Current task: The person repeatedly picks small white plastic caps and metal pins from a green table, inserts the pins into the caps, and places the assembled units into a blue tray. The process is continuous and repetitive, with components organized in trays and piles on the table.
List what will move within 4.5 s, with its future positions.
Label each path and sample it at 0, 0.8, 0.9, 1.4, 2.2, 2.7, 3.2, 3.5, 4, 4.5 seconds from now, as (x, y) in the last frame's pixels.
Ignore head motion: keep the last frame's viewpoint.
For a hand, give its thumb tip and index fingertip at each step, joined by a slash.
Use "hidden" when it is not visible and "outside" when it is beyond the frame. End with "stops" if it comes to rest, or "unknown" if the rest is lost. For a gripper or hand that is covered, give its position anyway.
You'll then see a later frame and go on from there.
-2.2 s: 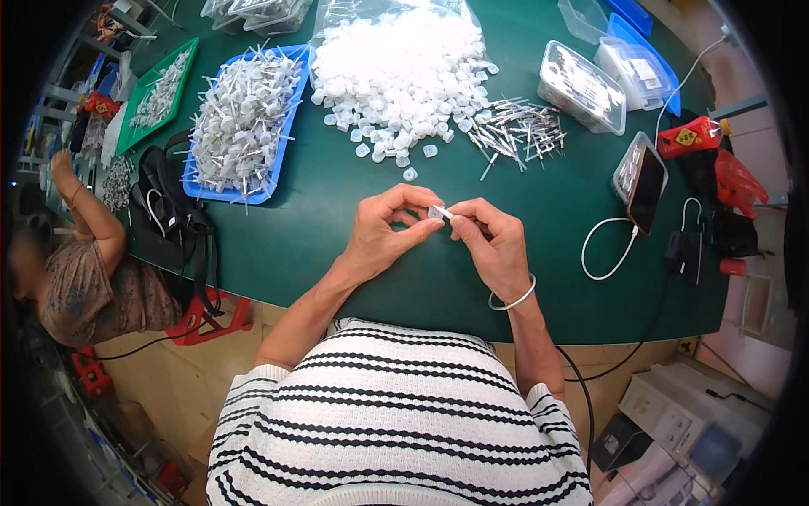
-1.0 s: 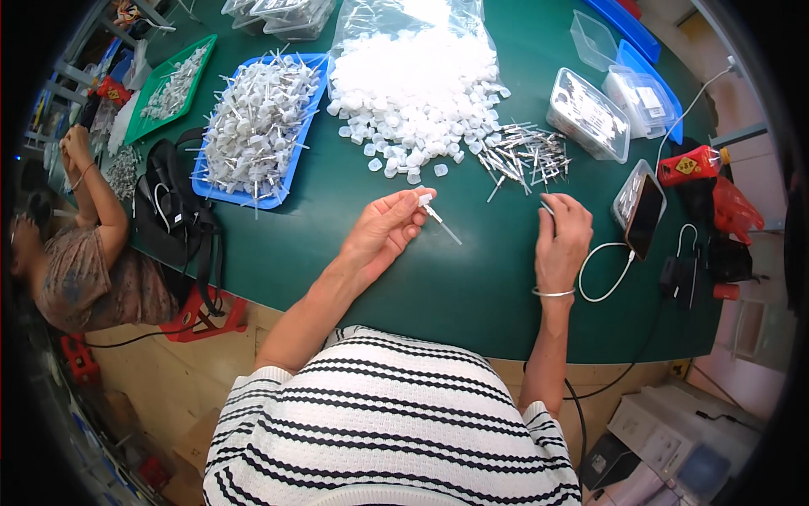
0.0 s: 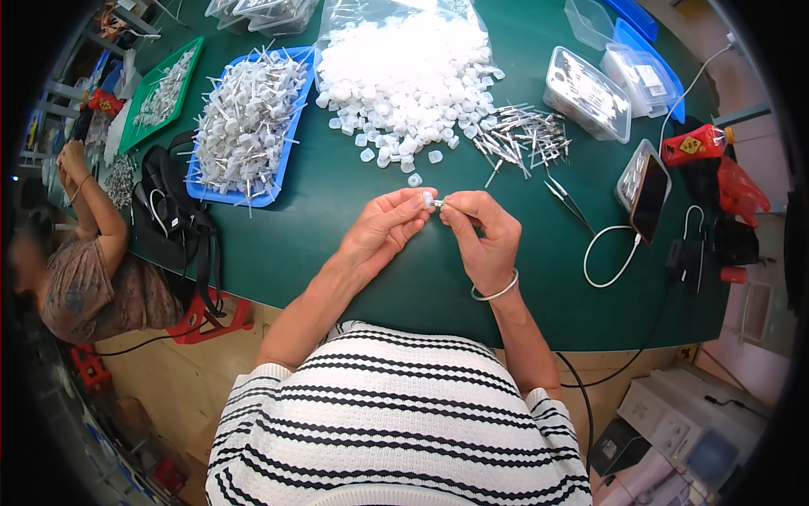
metal tweezers: (568, 202) (568, 202) (568, 202) (568, 202) (555, 196) (482, 226) (450, 218) (451, 217) (449, 216) (444, 208)
left hand: (417, 197)/(430, 192) (425, 209)/(428, 191) (426, 211)/(429, 194) (438, 220)/(438, 200) (434, 210)/(430, 189) (434, 216)/(425, 197) (436, 219)/(425, 202) (433, 224)/(426, 206) (431, 222)/(433, 208) (426, 216)/(428, 207)
right hand: (445, 207)/(451, 204) (447, 213)/(450, 211) (447, 213)/(448, 215) (447, 213)/(442, 217) (549, 192)/(567, 164) (481, 229)/(478, 211) (449, 223)/(452, 211) (448, 221)/(451, 213) (446, 217)/(448, 220) (440, 206)/(447, 208)

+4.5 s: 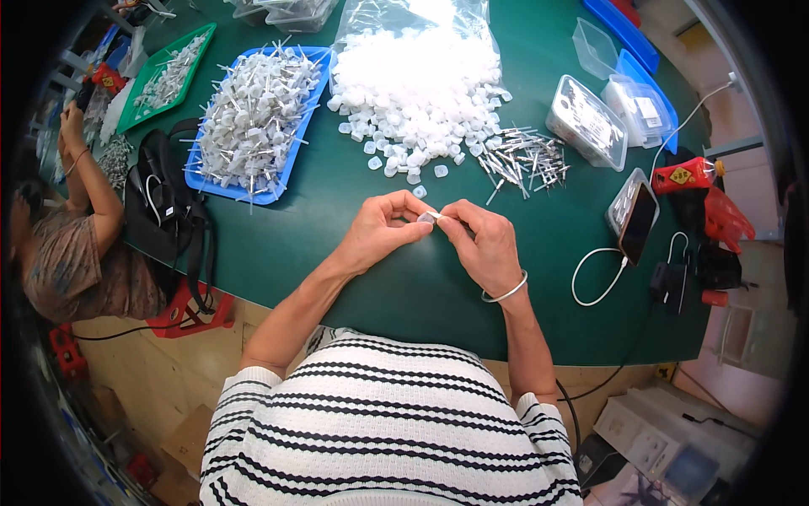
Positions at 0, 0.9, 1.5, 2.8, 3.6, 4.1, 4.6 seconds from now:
metal tweezers: (450, 221) (576, 214) (582, 227) stops
metal pin with white sleeve: (496, 191) (496, 191) (496, 191) (492, 190) (483, 212) (470, 214) (492, 203)
left hand: (428, 227)/(431, 219) (317, 165)/(318, 177) (234, 33)/(233, 44) (422, 214)/(427, 208) (451, 208)/(461, 230) (442, 219)/(438, 227) (413, 201)/(421, 187)
right hand: (444, 219)/(449, 221) (559, 227)/(572, 208) (540, 249)/(545, 234) (501, 190)/(496, 185) (491, 207)/(485, 204) (465, 219)/(457, 212) (489, 204)/(483, 196)

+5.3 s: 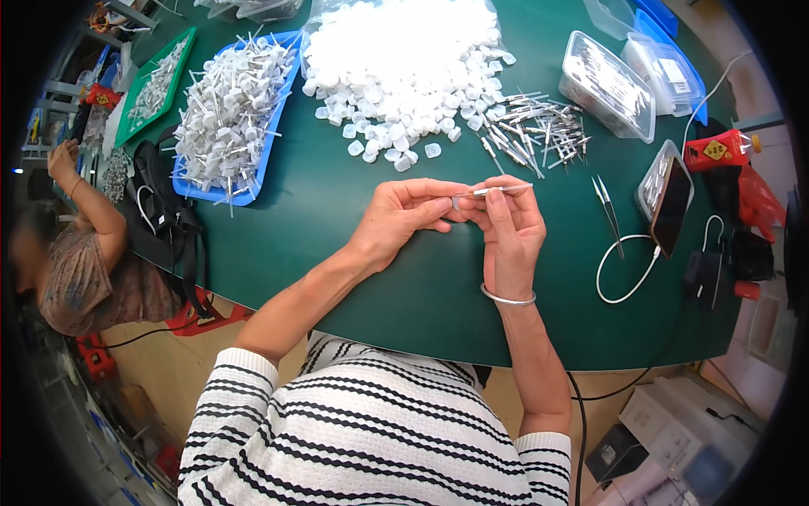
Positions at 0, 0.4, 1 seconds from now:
left hand: (451, 203)/(462, 191) (437, 190)/(454, 184) (438, 190)/(456, 184)
right hand: (495, 190)/(489, 185) (491, 197)/(495, 190) (475, 201)/(483, 196)

